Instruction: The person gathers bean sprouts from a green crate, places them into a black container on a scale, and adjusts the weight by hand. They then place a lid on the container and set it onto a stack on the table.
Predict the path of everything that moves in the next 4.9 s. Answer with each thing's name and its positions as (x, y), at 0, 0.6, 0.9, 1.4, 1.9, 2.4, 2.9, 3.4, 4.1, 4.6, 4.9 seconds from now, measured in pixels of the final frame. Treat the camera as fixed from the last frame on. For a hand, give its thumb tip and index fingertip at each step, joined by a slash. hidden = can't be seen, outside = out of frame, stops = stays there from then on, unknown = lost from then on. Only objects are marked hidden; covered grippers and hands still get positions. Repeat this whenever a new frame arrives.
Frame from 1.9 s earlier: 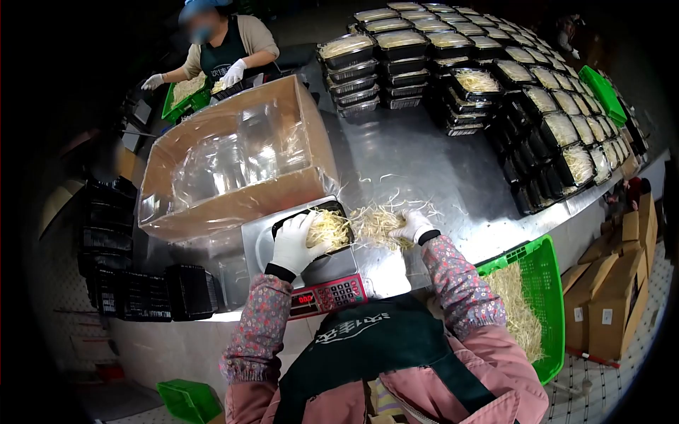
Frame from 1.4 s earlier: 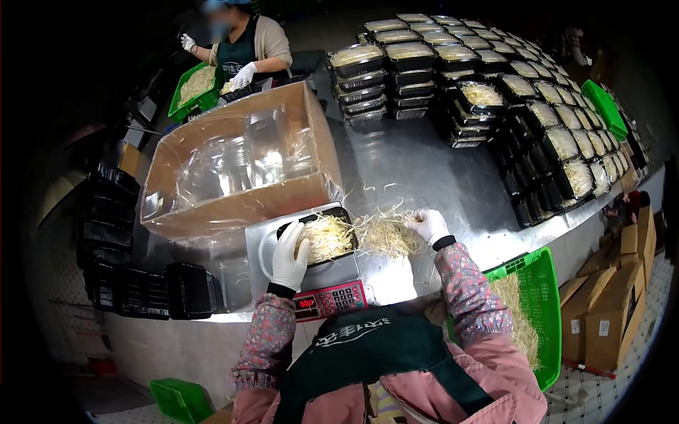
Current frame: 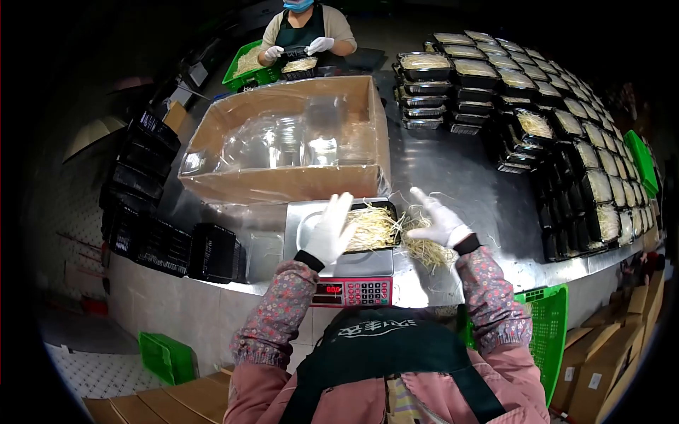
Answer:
pinch of bean sprouts: hidden (414, 203) (429, 218) (419, 196) (367, 186) (373, 208) hidden hidden hidden hidden hidden
left hand: (351, 226)/(349, 199) (372, 245)/(362, 202) (317, 245)/(287, 204) (312, 254)/(289, 228) (343, 254)/(307, 218) (342, 248)/(318, 213) (352, 234)/(348, 213) (362, 223)/(361, 212) (352, 229)/(352, 211) (356, 235)/(354, 213) (344, 239)/(350, 213)
right hand: (411, 235)/(416, 190) (429, 206)/(430, 205) (440, 221)/(444, 219) (436, 200)/(437, 196) (382, 194)/(381, 187) (382, 212)/(383, 192) (361, 227)/(359, 211) (366, 214)/(362, 211) (410, 223)/(405, 215) (386, 232)/(390, 223) (399, 216)/(401, 209)

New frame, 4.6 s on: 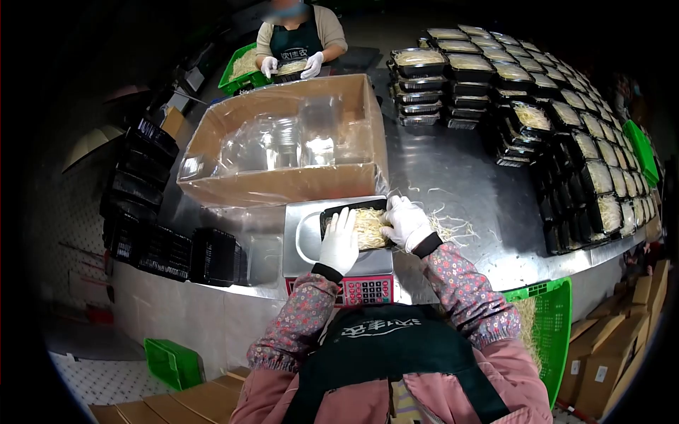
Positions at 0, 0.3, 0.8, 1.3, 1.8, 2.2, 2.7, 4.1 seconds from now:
left hand: (355, 235)/(352, 212) (343, 238)/(347, 212) (319, 244)/(309, 218) (349, 235)/(346, 225) (344, 238)/(343, 224) (336, 249)/(324, 220) (362, 244)/(357, 209) (317, 236)/(314, 220)
right hand: (384, 230)/(388, 221) (396, 213)/(398, 207) (366, 232)/(366, 221) (360, 233)/(359, 216) (366, 228)/(362, 217) (387, 231)/(387, 221) (356, 239)/(366, 207) (388, 210)/(382, 206)

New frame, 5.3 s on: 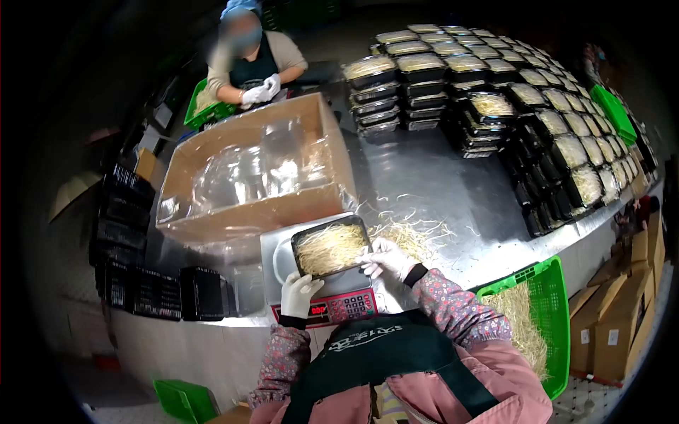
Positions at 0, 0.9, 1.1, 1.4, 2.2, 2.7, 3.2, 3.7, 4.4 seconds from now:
black plastic container: (332, 248) (491, 90) (500, 95) (498, 94) (497, 93) (497, 93) (497, 93) (497, 93) hidden
black plastic container: (203, 293) (203, 293) (203, 293) (203, 293) (198, 292) (164, 251) (442, 237) stops
clear plastic lid: (332, 246) (492, 87) (501, 92) (499, 91) (498, 89) (498, 89) (498, 89) (498, 89) hidden
left hand: (307, 278)/(305, 275) (335, 243)/(330, 228) (307, 263)/(307, 253) (306, 263)/(305, 255) (202, 307)/(198, 304) (180, 276)/(176, 277) (420, 254)/(423, 251) (500, 304)/(508, 281) (506, 325)/(503, 307)
right hand: (363, 257)/(372, 252) (499, 96)/(504, 102) (502, 100)/(501, 102) (512, 98)/(506, 107) (451, 206)/(452, 203) (304, 321)/(291, 297) (417, 313)/(429, 295) (524, 345)/(537, 341) (512, 308)/(519, 308)

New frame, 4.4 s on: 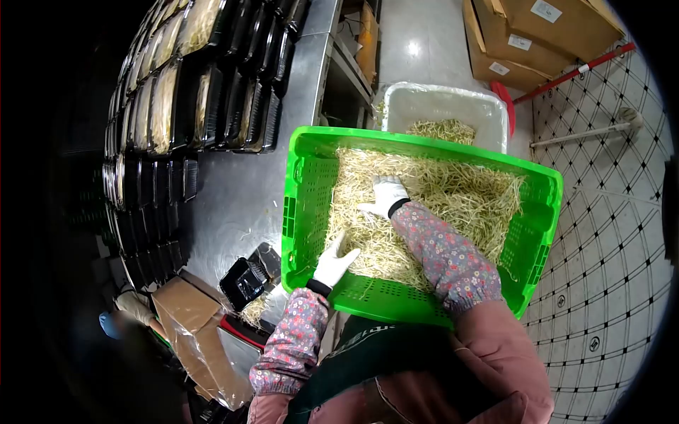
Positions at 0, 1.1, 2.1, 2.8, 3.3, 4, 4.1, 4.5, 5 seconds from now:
bunch of bean sprouts: hidden hidden hidden (437, 258) (479, 235) (463, 236) (462, 243) (497, 228) (448, 226)
left hand: (358, 251)/(343, 230) (349, 225)/(346, 211) (410, 280)/(419, 263) (415, 277)/(420, 232) (394, 282)/(404, 268) (446, 248)/(447, 216) (442, 245)/(441, 234) (425, 263)/(432, 247) (421, 244)/(416, 232)
right hand: (360, 208)/(379, 181) (386, 231)/(381, 200) (470, 285)/(471, 270) (456, 275)/(454, 237) (494, 240)/(495, 232) (469, 259)/(480, 230) (479, 262)/(481, 245) (515, 243)/(516, 237) (454, 237)/(473, 199)

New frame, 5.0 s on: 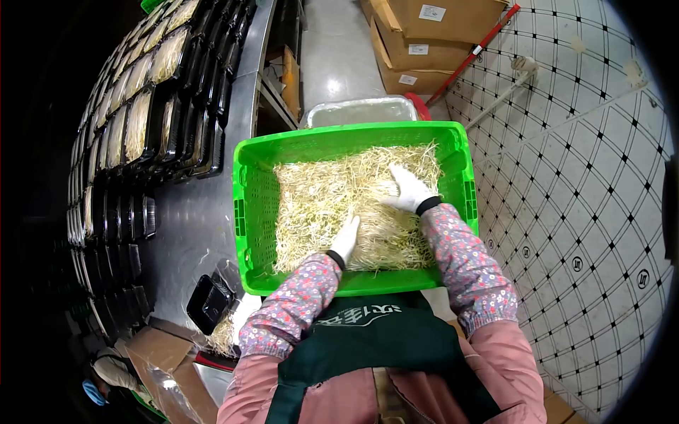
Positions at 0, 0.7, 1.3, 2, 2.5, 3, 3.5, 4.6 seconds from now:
black plastic container: (210, 303) (210, 303) (212, 301) (168, 380) (215, 396) (213, 404) stops
bunch of bean sprouts: (378, 197) (383, 205) (390, 194) (187, 343) (214, 398) (211, 403) (216, 408) (213, 401)
left hand: (358, 218)/(353, 215) (212, 264)/(203, 254) (198, 329)/(203, 328) (173, 381)/(154, 384) (223, 407)/(215, 411) (219, 407)/(205, 407) (216, 420)/(206, 422) (217, 407)/(209, 406)
right hand: (385, 202)/(392, 169) (386, 232)/(387, 183) (391, 217)/(390, 183) (193, 338)/(178, 331) (215, 402)/(210, 403) (215, 401)/(195, 403) (215, 404)/(200, 400) (200, 392)/(200, 388)

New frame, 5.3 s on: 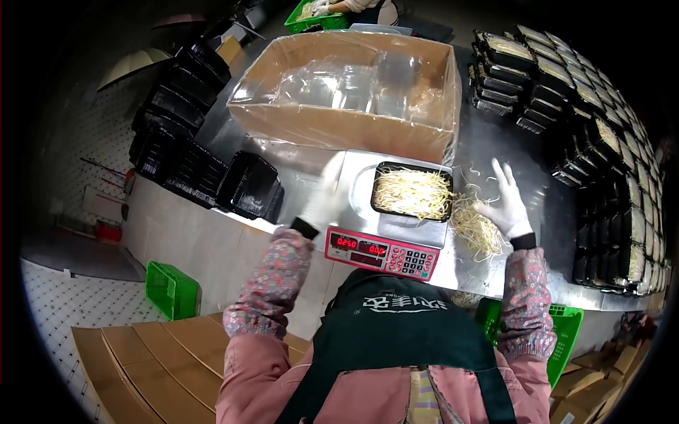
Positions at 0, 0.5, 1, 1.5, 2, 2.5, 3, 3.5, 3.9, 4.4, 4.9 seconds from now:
clear plastic lid: hidden hidden hidden hidden hidden (414, 101) (411, 103) (421, 171) (409, 187) (408, 188) (415, 188)
left hand: (348, 178)/(344, 154) (420, 202)/(418, 171) (391, 214)/(389, 163) (423, 198)/(420, 179) (397, 192)/(388, 156) (339, 182)/(342, 171) (313, 198)/(317, 189) (392, 163)/(389, 145) (376, 168)/(371, 167) (377, 168)/(379, 166) (380, 210)/(378, 207)
right hand: (477, 209)/(498, 160) (448, 192)/(450, 194) (501, 211)/(505, 199) (406, 191)/(430, 162) (417, 123)/(421, 122) (424, 117)/(424, 112) (425, 107)/(423, 106) (466, 169)/(463, 147) (443, 169)/(445, 170) (436, 169)/(438, 171) (443, 213)/(451, 211)

